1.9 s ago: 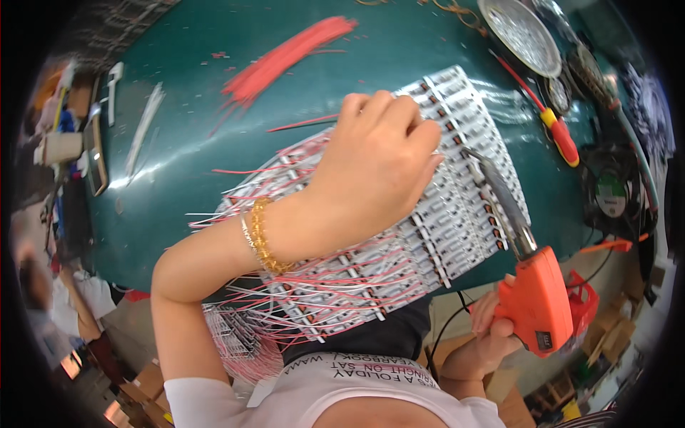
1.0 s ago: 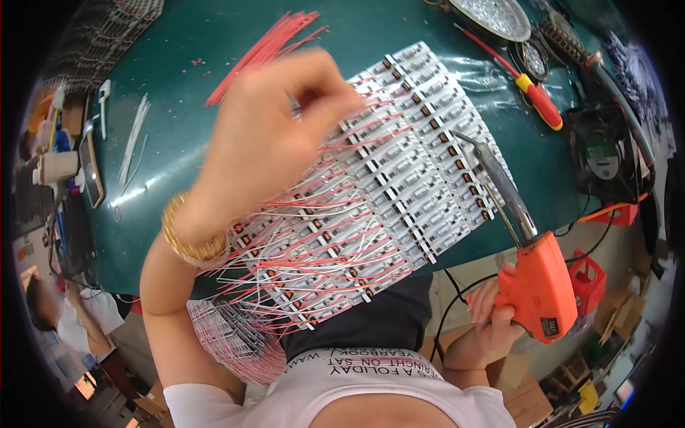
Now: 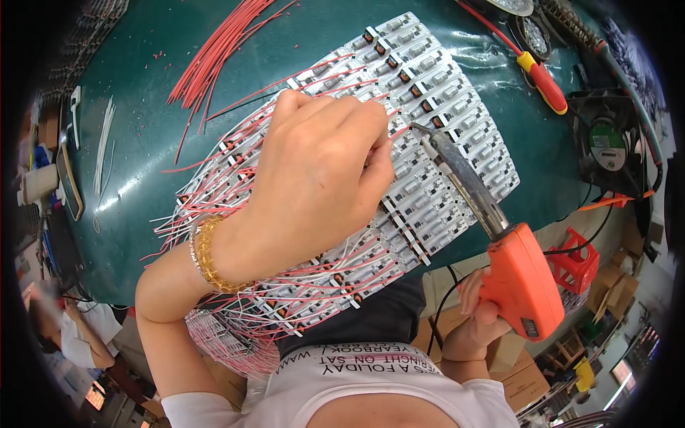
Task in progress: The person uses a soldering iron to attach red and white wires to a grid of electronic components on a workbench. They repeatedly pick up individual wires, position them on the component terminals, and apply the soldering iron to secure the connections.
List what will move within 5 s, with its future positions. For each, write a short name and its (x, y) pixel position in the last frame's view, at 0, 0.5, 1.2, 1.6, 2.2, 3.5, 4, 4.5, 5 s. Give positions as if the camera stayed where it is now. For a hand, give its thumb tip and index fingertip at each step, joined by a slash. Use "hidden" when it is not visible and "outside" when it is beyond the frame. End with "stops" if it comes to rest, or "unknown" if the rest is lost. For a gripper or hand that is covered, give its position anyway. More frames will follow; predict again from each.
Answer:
orange soldering gun: (517, 255) (526, 260) (519, 271) (515, 270) (524, 272) (515, 279) (508, 268) (517, 269) (522, 270)
small bunch of red wires: (385, 142) (384, 142) (402, 151) (404, 147) (404, 144) (422, 158) (424, 158) hidden hidden
right hand: (475, 305)/(485, 264) (501, 305)/(497, 253) (485, 321)/(485, 272) (474, 315)/(478, 280) (504, 315)/(498, 260) (476, 331)/(472, 291) (470, 320)/(475, 278) (486, 307)/(490, 264) (485, 316)/(486, 267)

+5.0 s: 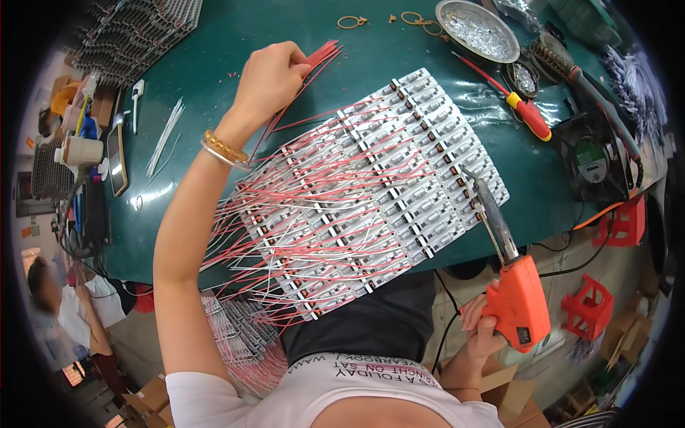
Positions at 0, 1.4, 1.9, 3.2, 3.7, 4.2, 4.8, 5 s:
orange soldering gun: (519, 280) (510, 310) (520, 308) (504, 315) (596, 283) (591, 231) (520, 313) (513, 318)
small bunch of red wires: (300, 68) (379, 207) (382, 206) (395, 212) (414, 205) (414, 206) (401, 208) (398, 209)
left hand: (306, 66)/(297, 61) (396, 203)/(386, 205) (398, 208)/(392, 207) (409, 209)/(405, 211) (418, 211)/(416, 209) (420, 208)/(408, 212) (414, 209)/(404, 211) (412, 207)/(403, 212)
right hand: (484, 321)/(487, 282) (471, 337)/(464, 330) (479, 365)/(489, 295) (468, 352)/(463, 329) (545, 315)/(563, 259) (566, 270)/(561, 220) (489, 352)/(493, 315) (478, 344)/(478, 324)

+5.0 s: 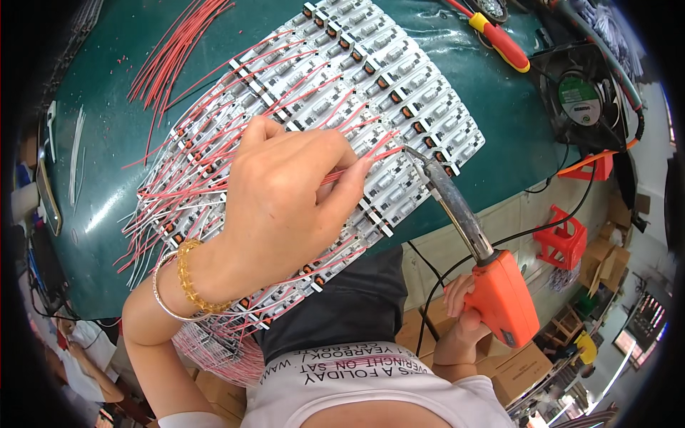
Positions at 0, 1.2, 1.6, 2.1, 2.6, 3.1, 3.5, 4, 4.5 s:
orange soldering gun: (497, 274) (504, 274) (517, 283) (494, 285) (493, 286) (495, 287) (506, 295) (486, 295) (500, 293)
small bunch of red wires: (338, 174) (335, 175) (352, 184) (380, 179) (381, 178) (383, 176) (399, 195) (400, 189) (400, 188)
left hand: (358, 169)/(345, 179) (356, 167)/(344, 177) (361, 182)/(359, 177) (365, 184)/(363, 184) (368, 184)/(366, 185) (366, 183)/(366, 184) (375, 194)/(378, 196) stops
right hand: (463, 308)/(458, 283) (465, 326)/(466, 270) (489, 334)/(481, 260) (466, 329)/(448, 306) (465, 335)/(446, 300) (465, 326)/(447, 300) (480, 340)/(462, 306) (462, 334)/(449, 318) (473, 333)/(452, 311)

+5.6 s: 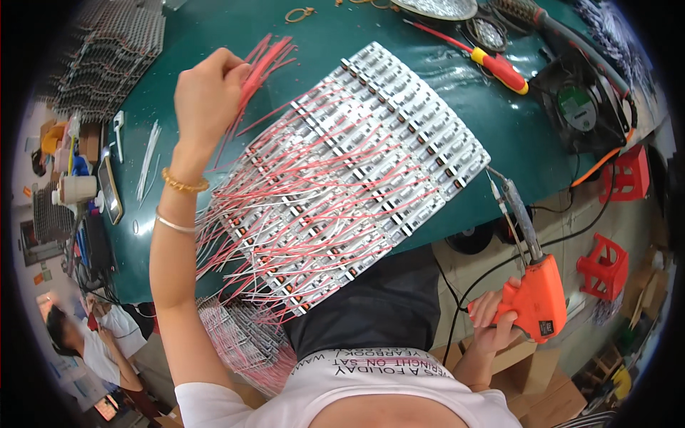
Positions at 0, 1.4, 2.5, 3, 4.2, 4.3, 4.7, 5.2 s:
orange soldering gun: (538, 278) (513, 317) (606, 180) (592, 180) (580, 211) (578, 206) (492, 118) (473, 117)
single red wire: (246, 73) (418, 220) hidden hidden hidden hidden hidden hidden
bunch of white wires: (149, 159) (149, 159) (160, 113) (174, 106) (165, 117) (194, 118) (261, 105) (262, 108)
left hand: (241, 67)/(235, 68) (396, 226)/(398, 225) (179, 133)/(176, 125) (172, 112)/(166, 108) (205, 107)/(203, 106) (226, 103)/(224, 101) (300, 86)/(293, 93) (301, 88)/(294, 100)
right hand: (512, 319)/(508, 270) (486, 351)/(473, 343) (586, 216)/(590, 199) (565, 224)/(571, 204) (553, 265)/(554, 201) (546, 270)/(544, 198) (474, 197)/(473, 147) (449, 198)/(469, 168)

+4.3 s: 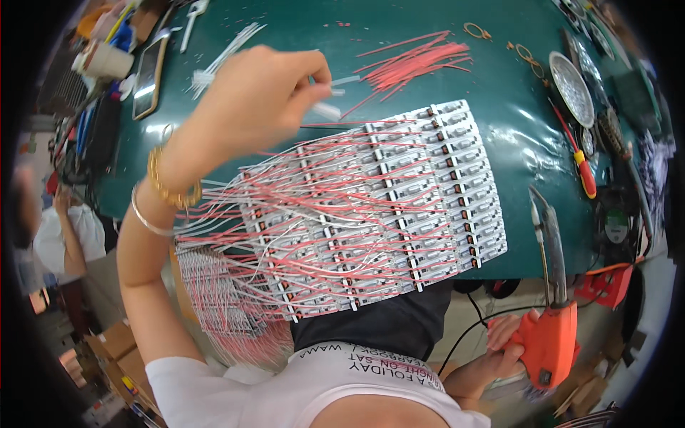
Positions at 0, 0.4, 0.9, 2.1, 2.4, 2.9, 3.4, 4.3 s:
orange soldering gun: (554, 321) (534, 238) (517, 219) (527, 242) (519, 234) (522, 242) (529, 251) (524, 260)
bunch of white wires: (280, 98) (354, 118) (351, 115) (361, 125) (361, 125) (360, 125) (371, 131) (366, 133)
left hand: (315, 93)/(312, 90) (391, 114)/(379, 115) (390, 115)/(377, 120) (397, 125)/(390, 120) (397, 129)/(389, 126) (394, 130)/(388, 127) (400, 140)/(396, 134) (400, 141)/(396, 137)
right hand: (511, 356)/(534, 301) (496, 299)/(505, 243) (472, 280)/(491, 252) (495, 300)/(495, 249) (481, 294)/(490, 251) (480, 303)/(496, 258) (497, 308)/(498, 256) (485, 318)/(495, 269)

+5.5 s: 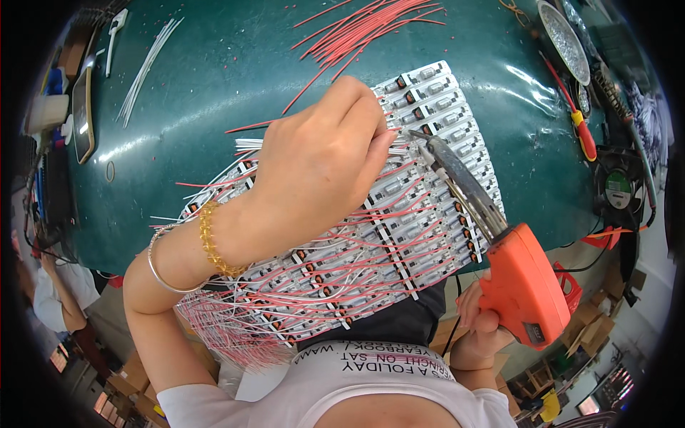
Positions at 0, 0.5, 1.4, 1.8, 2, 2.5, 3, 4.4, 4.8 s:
orange soldering gun: (520, 257) (514, 251) (521, 258) (521, 260) (531, 264) (522, 270) (522, 274) (522, 287) (520, 286)
bunch of white wires: (326, 148) (328, 148) (326, 149) (326, 149) (338, 156) (333, 160) (334, 160) (336, 169) (338, 171)
left hand: (377, 135)/(368, 134) (374, 135)/(367, 134) (374, 136)/(367, 137) (374, 139)/(370, 138) (375, 153)/(373, 147) (379, 149)/(375, 148) (382, 150)/(378, 151) (388, 166)/(388, 166) (389, 164)/(388, 163)
right hand: (491, 321)/(483, 263) (475, 319)/(484, 257) (491, 323)/(485, 259) (492, 323)/(480, 264) (492, 328)/(489, 262) (497, 335)/(488, 268) (487, 332)/(477, 280) (479, 340)/(483, 283) (487, 344)/(481, 277)

